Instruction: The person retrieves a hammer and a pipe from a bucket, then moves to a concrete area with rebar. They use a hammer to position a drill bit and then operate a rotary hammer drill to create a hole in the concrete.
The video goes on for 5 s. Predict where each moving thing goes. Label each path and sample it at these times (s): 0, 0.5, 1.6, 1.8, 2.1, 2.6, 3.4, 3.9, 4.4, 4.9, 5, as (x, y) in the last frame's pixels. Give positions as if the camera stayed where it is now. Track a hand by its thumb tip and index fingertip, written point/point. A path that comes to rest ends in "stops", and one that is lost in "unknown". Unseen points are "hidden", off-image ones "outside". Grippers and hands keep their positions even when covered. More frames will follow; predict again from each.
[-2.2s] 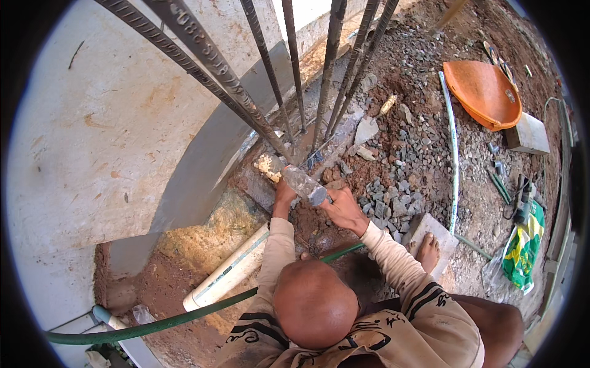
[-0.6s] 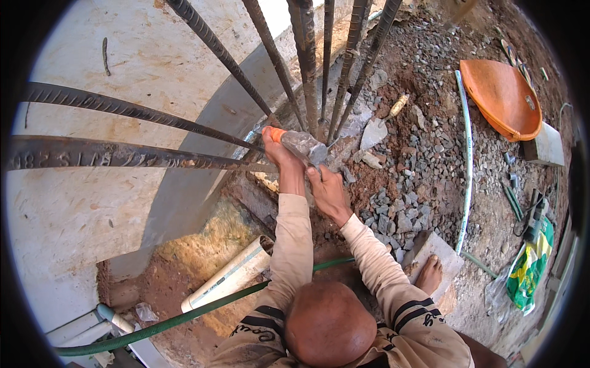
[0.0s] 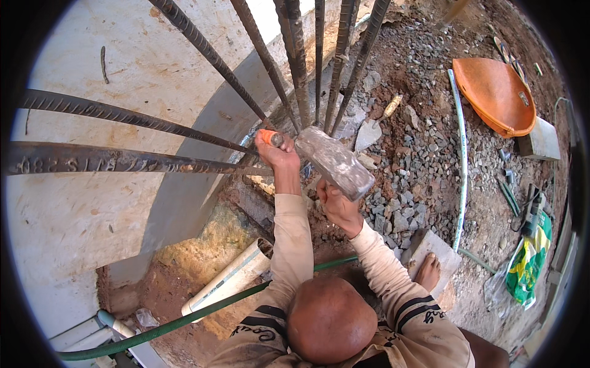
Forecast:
short-handled sledgehammer: (334, 166) (338, 177) (286, 147) (342, 162) (316, 163) (348, 191) (297, 150) (302, 156) (351, 172) (390, 163) (383, 161)
chisel with orange grip: (269, 138) (279, 134) (258, 137) (278, 132) (266, 138) (270, 136) (267, 135) (273, 142) (317, 169) (303, 145) (295, 139)
left hand: (255, 132)/(267, 134) (252, 130)/(266, 132) (248, 131)/(262, 132) (257, 130)/(271, 131) (253, 132)/(266, 133) (255, 132)/(266, 135) (254, 133)/(267, 132) (259, 138)/(271, 137) (308, 159)/(316, 158) (291, 139)/(298, 134) (286, 130)/(295, 126)
right hand: (313, 178)/(313, 170) (301, 175)/(303, 173) (291, 163)/(299, 161) (308, 170)/(308, 166) (306, 182)/(309, 173) (314, 187)/(313, 181) (303, 171)/(307, 172) (308, 168)/(320, 179) (352, 195)/(363, 195) (374, 195)/(384, 199) (374, 199)/(377, 198)

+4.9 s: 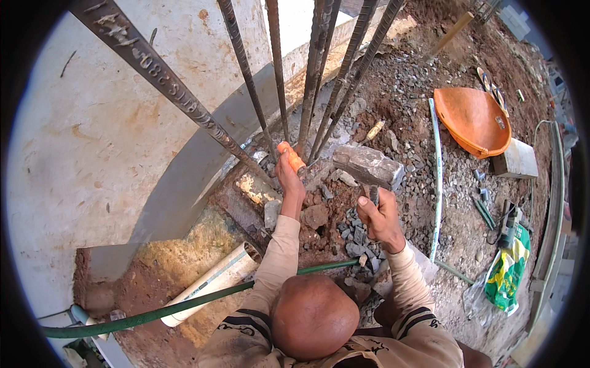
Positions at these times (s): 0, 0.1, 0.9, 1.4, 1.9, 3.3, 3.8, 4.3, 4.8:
short-handled sledgehammer: (370, 172) (364, 170) (314, 155) (305, 130) (318, 129) (329, 141) (298, 127) (305, 121) (323, 156)
chisel with orange grip: (292, 158) (286, 152) (281, 130) (271, 123) (267, 127) (275, 122) (280, 119) (278, 123) (271, 129)
left hand: (283, 151)/(289, 148) (279, 143)/(286, 141) (273, 123)/(283, 124) (275, 127)/(280, 117) (274, 129)/(279, 116) (267, 117)/(275, 112) (268, 121)/(276, 116) (268, 121)/(275, 118) (276, 129)/(277, 122)
right hand: (356, 198)/(364, 204) (356, 201)/(358, 202) (310, 186)/(315, 183) (299, 158)/(309, 158) (308, 157)/(309, 158) (302, 159)/(311, 156) (303, 159)/(312, 160) (302, 154)/(308, 157) (322, 187)/(328, 194)

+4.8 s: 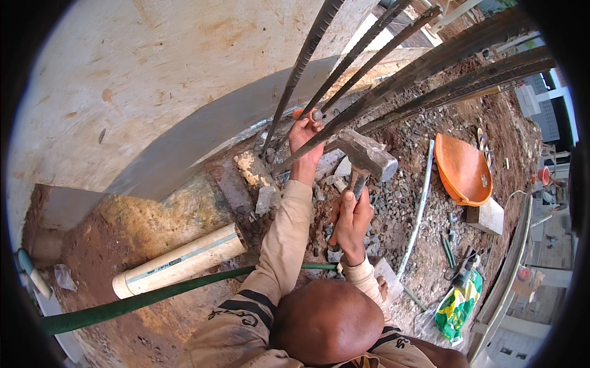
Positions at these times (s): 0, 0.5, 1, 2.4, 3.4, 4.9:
short-handled sledgehammer: (365, 161) (329, 173) (355, 207) (420, 333) stops
chisel with orange grip: (308, 115) (295, 121) (285, 120) (432, 236) (427, 291) (427, 291)
left hand: (301, 117)/(305, 111) (300, 115)/(302, 115) (300, 120)/(297, 124) (414, 239)/(417, 228) (398, 242)/(394, 236) (410, 242)/(437, 242)
right hand: (348, 189)/(345, 197) (326, 206)/(333, 210) (379, 240)/(389, 235) (444, 287)/(450, 284) (453, 255)/(461, 254) (477, 320)/(480, 303)

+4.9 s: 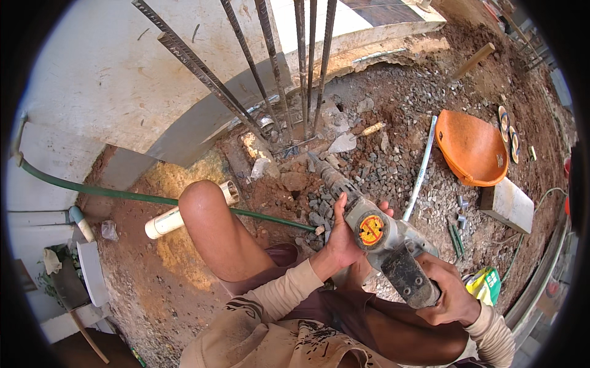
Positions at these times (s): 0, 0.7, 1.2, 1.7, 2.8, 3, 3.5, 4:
rotary hammer drill: (383, 237) (299, 198) (314, 208) (329, 213) (303, 247) (298, 232) (293, 191) (283, 187)
left hand: (339, 193)/(376, 200) (287, 164)/(299, 170) (289, 165)/(306, 173) (310, 178)/(325, 189) (304, 223)/(312, 226) (296, 203)/(302, 208) (290, 156)/(297, 165) (280, 156)/(288, 164)
right hand: (413, 308)/(410, 279) (312, 246)/(313, 225) (401, 238)/(410, 215) (483, 250)/(483, 248) (343, 292)/(340, 261) (331, 278)/(335, 245) (298, 240)/(303, 230) (289, 239)/(292, 226)

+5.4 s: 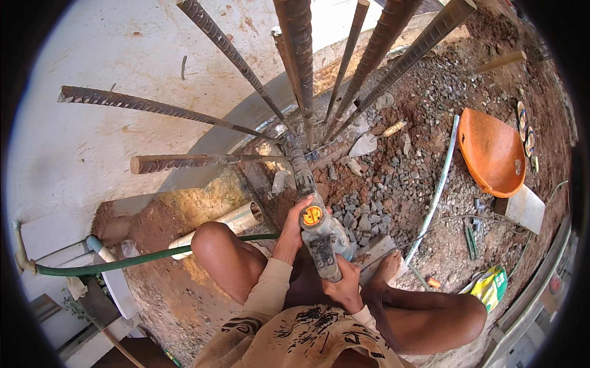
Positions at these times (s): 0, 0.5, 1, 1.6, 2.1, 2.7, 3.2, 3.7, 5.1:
rotary hammer drill: (316, 221) (311, 223) (313, 216) (314, 215) (310, 213) (308, 209) (320, 214) (326, 222) (319, 214)
left hand: (308, 195)/(318, 200) (306, 198)/(318, 199) (308, 196)/(315, 195) (307, 193)/(316, 192) (303, 190)/(313, 190) (299, 182)/(309, 184) (306, 185)/(318, 186) (314, 200)/(325, 198) (298, 185)/(310, 184)
right hand: (325, 270)/(326, 252) (319, 270)/(323, 260) (319, 264)/(321, 253) (321, 260)/(324, 251) (317, 258)/(320, 251) (315, 254)/(317, 247) (332, 262)/(335, 249) (345, 265)/(347, 251) (331, 259)/(337, 245)

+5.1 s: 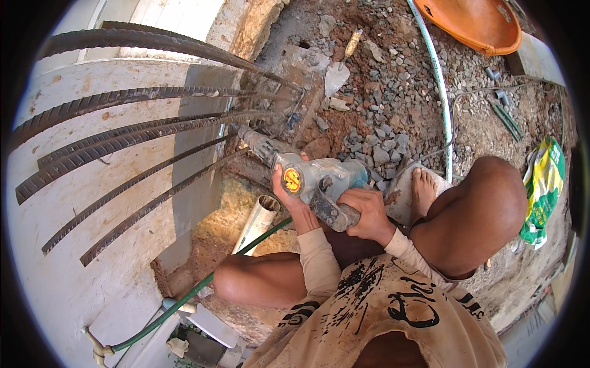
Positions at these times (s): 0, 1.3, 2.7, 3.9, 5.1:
rotary hammer drill: (309, 181) (327, 189) (317, 176) (337, 179) (327, 151)
left hand: (274, 165)/(288, 155) (302, 172)/(316, 164) (288, 162)/(303, 154) (304, 162)/(322, 154) (295, 140)/(299, 136)
right hand: (347, 221)/(344, 204) (372, 229)/(369, 215) (364, 221)/(366, 208) (386, 222)/(382, 205) (374, 185)/(369, 169)

